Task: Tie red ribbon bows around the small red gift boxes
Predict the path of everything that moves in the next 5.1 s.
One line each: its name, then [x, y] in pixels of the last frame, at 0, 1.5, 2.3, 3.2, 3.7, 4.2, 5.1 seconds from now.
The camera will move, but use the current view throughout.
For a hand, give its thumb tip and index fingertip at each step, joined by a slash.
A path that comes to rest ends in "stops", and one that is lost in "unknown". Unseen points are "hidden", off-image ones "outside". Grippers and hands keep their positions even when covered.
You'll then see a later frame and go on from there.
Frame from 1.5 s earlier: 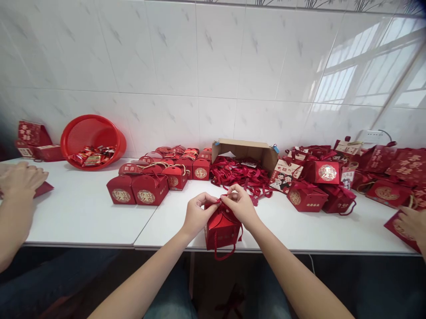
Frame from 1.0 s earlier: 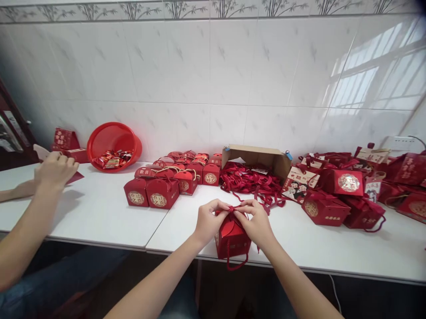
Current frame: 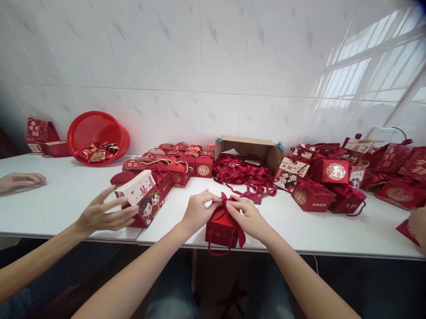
left hand: [220, 201]/[223, 203] [217, 199]/[222, 202] [216, 201]/[221, 202] [222, 199]/[219, 204] [218, 201]/[214, 201] [228, 197]/[221, 201] [228, 207]/[218, 203]
right hand: [227, 204]/[221, 204] [226, 200]/[224, 201] [226, 201]/[222, 198] [232, 200]/[220, 203] [233, 203]/[219, 204] [231, 192]/[227, 192] [231, 196]/[231, 200]

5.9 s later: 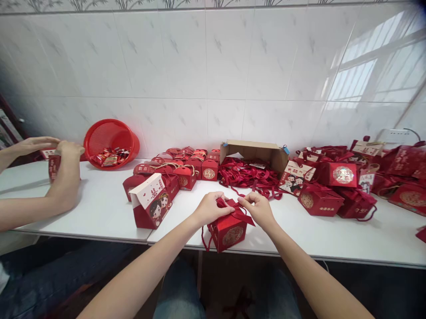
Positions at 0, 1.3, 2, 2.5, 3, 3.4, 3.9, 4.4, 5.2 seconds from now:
red hexagonal gift box with ribbon bow: [228, 227] [232, 226] [362, 226] [374, 223] stops
red and cream gift box with cartoon couple: [151, 201] [151, 201] [151, 201] [151, 201] [162, 201] [231, 218] [240, 250] [235, 280] [216, 272]
left hand: [235, 211]/[225, 210] [212, 213]/[216, 206] [213, 210]/[216, 205] [184, 198]/[184, 187] [160, 189]/[144, 180] [225, 203]/[219, 196] [233, 247]/[242, 230] [225, 249]/[222, 256] [210, 242]/[204, 254]
right hand: [239, 198]/[243, 206] [237, 239]/[231, 203] [355, 224]/[414, 228] [312, 221]/[328, 209] [256, 225]/[252, 214] [254, 221]/[250, 215] [248, 242]/[238, 227] [244, 268]/[239, 263] [256, 249]/[257, 230]

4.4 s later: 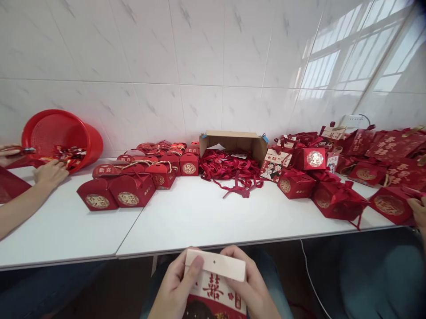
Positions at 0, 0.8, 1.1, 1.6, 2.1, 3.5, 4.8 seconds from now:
red and cream gift box with cartoon couple: [214, 291] [194, 281] [197, 278] [191, 271] [192, 258] [206, 261] [208, 276]
short red ribbon strip: hidden hidden hidden hidden [206, 176] [207, 259] [222, 288]
left hand: [204, 254]/[202, 261] [188, 248]/[183, 261] [191, 242]/[194, 239] [186, 244]/[191, 240] [188, 242]/[196, 244] [200, 230]/[201, 241] [215, 268]/[225, 256]
right hand: [224, 274]/[221, 266] [239, 242]/[240, 222] [229, 227]/[225, 220] [217, 186]/[216, 186] [205, 181]/[204, 174] [222, 252]/[221, 247] [224, 272]/[240, 270]

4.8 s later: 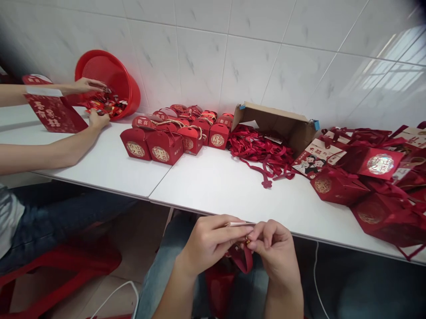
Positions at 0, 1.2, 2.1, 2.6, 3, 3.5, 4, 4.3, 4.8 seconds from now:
red and cream gift box with cartoon couple: [236, 244] [235, 249] [231, 251] [217, 269] [202, 287] [206, 288] [238, 229] [245, 216] [233, 215]
short red ribbon strip: [244, 257] [245, 258] [266, 257] [238, 260] [242, 273] [251, 272] [269, 244] [270, 231] [254, 230]
left hand: [239, 238]/[255, 231] [243, 242]/[247, 242] [219, 210]/[217, 206] unknown
right hand: [248, 245]/[266, 249] [248, 248]/[267, 251] [300, 253]/[308, 253] [243, 250]/[263, 255] [244, 255]/[267, 258] [247, 249]/[246, 247] [280, 228]/[283, 228] [280, 221]/[286, 220] [264, 222]/[268, 220]

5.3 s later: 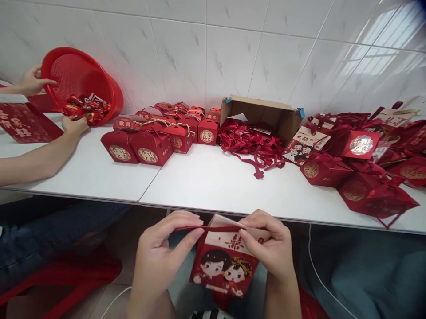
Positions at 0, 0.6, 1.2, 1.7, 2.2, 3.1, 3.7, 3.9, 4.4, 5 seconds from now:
red and cream gift box with cartoon couple: [228, 257] [215, 255] [217, 244] [219, 241] [224, 239] [225, 235] [230, 231] stops
short red ribbon strip: [216, 229] [209, 239] [222, 249] [225, 250] [225, 257] [226, 258] [224, 264] [222, 258] [215, 246] [220, 233]
left hand: [199, 230]/[202, 229] [204, 236]/[217, 229] [223, 246]/[236, 239] [228, 248]/[242, 242] [231, 257]/[245, 253] [231, 254]/[232, 252] [228, 261]/[230, 253] [228, 257]/[230, 246] [209, 269]/[232, 240] [216, 236]/[227, 248]
right hand: [242, 232]/[244, 230] [227, 261]/[221, 264] [233, 259]/[230, 262] [235, 255]/[234, 261] [237, 259]/[235, 265] [237, 256]/[234, 261] [237, 253]/[242, 253] [235, 251]/[242, 254] [230, 247]/[236, 250] [227, 247]/[233, 250]

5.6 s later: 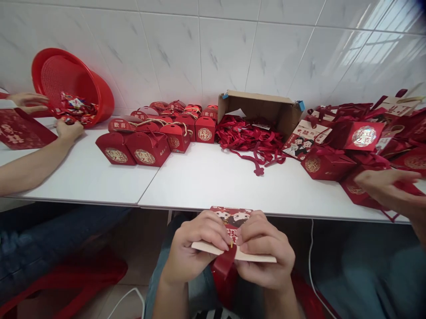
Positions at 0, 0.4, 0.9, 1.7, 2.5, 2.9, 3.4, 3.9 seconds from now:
red and cream gift box with cartoon couple: [232, 231] [222, 227] [214, 228] [215, 229] [288, 204] [375, 181] stops
short red ribbon strip: [225, 265] [229, 267] [223, 271] [220, 272] [338, 185] [413, 155] stops
left hand: [228, 255]/[228, 255] [226, 255]/[232, 255] [223, 249]/[230, 245] [228, 252]/[237, 247] [204, 223]/[191, 195] [208, 220]/[199, 194] [206, 215]/[202, 194] [205, 209]/[199, 191]
right hand: [237, 251]/[242, 254] [232, 253]/[228, 241] [237, 250]/[233, 257] [239, 251]/[234, 258] [312, 215]/[306, 213] [322, 209]/[328, 198] [320, 209]/[327, 199] [307, 204]/[316, 195]

